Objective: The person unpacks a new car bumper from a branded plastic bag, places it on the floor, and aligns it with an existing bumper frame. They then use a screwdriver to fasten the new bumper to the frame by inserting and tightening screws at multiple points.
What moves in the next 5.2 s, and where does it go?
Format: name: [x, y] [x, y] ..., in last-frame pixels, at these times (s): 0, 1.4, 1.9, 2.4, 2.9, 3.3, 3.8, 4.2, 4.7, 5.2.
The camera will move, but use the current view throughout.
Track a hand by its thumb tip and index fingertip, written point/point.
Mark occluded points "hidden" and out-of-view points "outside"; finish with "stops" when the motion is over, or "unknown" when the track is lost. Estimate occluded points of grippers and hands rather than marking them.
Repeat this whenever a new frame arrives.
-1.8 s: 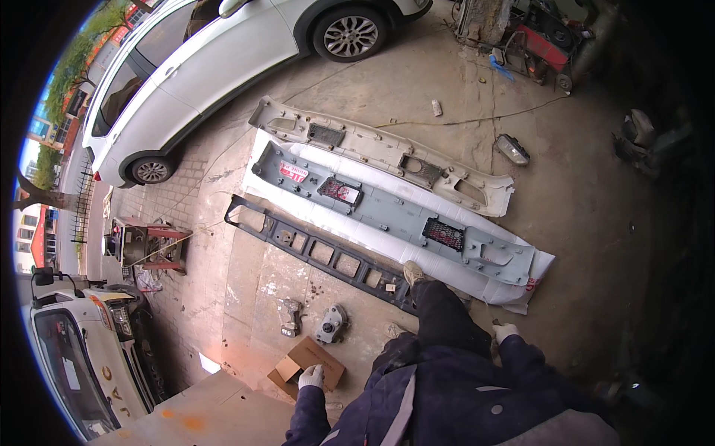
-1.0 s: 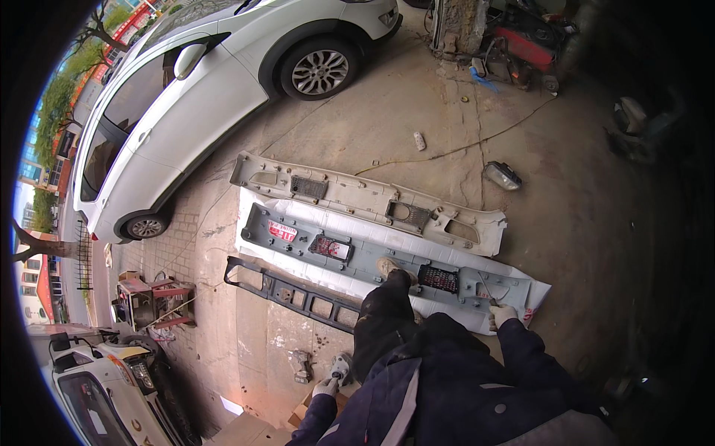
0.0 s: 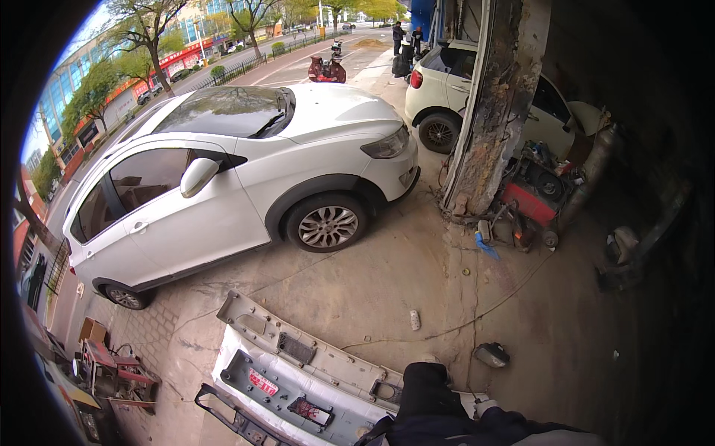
dark-handled screwdriver: hidden hidden [397, 257] [375, 244] [317, 243] [289, 270] [274, 308] stops
left hand: outside [386, 398]/[393, 403] [342, 402]/[347, 407] [392, 371]/[399, 376] [378, 354]/[385, 355] [341, 353]/[346, 356] [291, 333]/[293, 334] [284, 331]/[286, 335] stops
right hand: [473, 407]/[473, 408] [439, 258]/[440, 258] [410, 259]/[410, 260] [386, 242]/[386, 243] [327, 239]/[326, 239] [291, 265]/[289, 266] [276, 302]/[277, 301] stops

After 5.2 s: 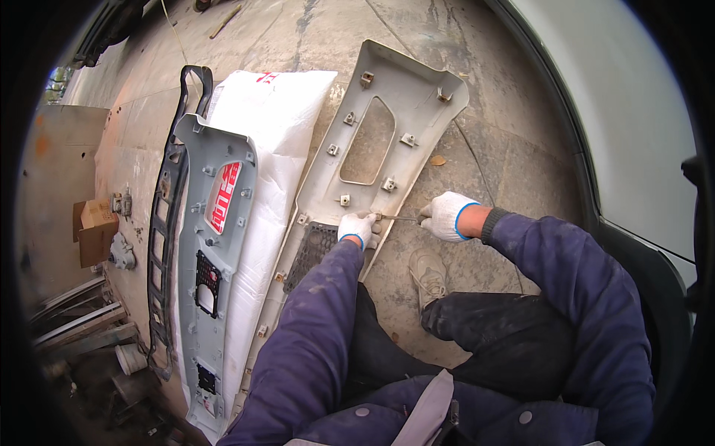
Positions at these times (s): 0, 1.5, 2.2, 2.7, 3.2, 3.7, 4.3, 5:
dark-handled screwdriver: [407, 219] [413, 225] [388, 214] [299, 276] [304, 276] [289, 270] [292, 276] [333, 312]
small rusty metal clip: [302, 219] [302, 219] [302, 219] [302, 219] [302, 219] [285, 269] [285, 270] [280, 365]
left hand: [373, 214]/[375, 214] [362, 213]/[366, 213] [281, 316]/[284, 314] [285, 266]/[290, 266] [284, 260]/[290, 265] [286, 260]/[293, 263] [284, 266]/[289, 267] [291, 355]/[293, 350]
right hand: [426, 223]/[431, 221] [439, 236]/[435, 229] [427, 214]/[422, 204] [315, 281]/[318, 270] [319, 280]/[326, 272] [304, 266]/[308, 259] [307, 278]/[311, 270] [347, 314]/[345, 298]

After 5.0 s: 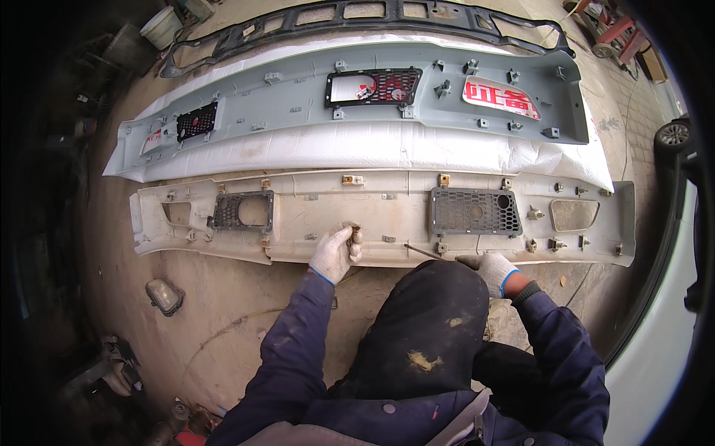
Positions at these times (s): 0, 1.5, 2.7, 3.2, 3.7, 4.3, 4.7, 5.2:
dark-handled screwdriver: [441, 256] [377, 204] [371, 199] [370, 193] [371, 210] [387, 241] [398, 226] [428, 239]
small rusty metal clip: [353, 227] hidden hidden hidden hidden hidden [315, 228] hidden
small rusty metal clip: [349, 180] [349, 180] [349, 180] [351, 179] [338, 177] [335, 203] [332, 220] hidden
left hand: [346, 228]/[355, 227] [329, 202]/[336, 214] [350, 175]/[344, 180] [349, 176]/[346, 181] [345, 176]/[344, 182] [314, 196]/[317, 196] [285, 200]/[287, 196] [568, 392]/[562, 382]
right hand: [461, 274]/[460, 260] [394, 219]/[393, 219] [391, 216]/[389, 215] [387, 210]/[391, 210] [392, 227]/[393, 224] [412, 254]/[409, 248] [435, 234]/[429, 222] [575, 243]/[561, 241]

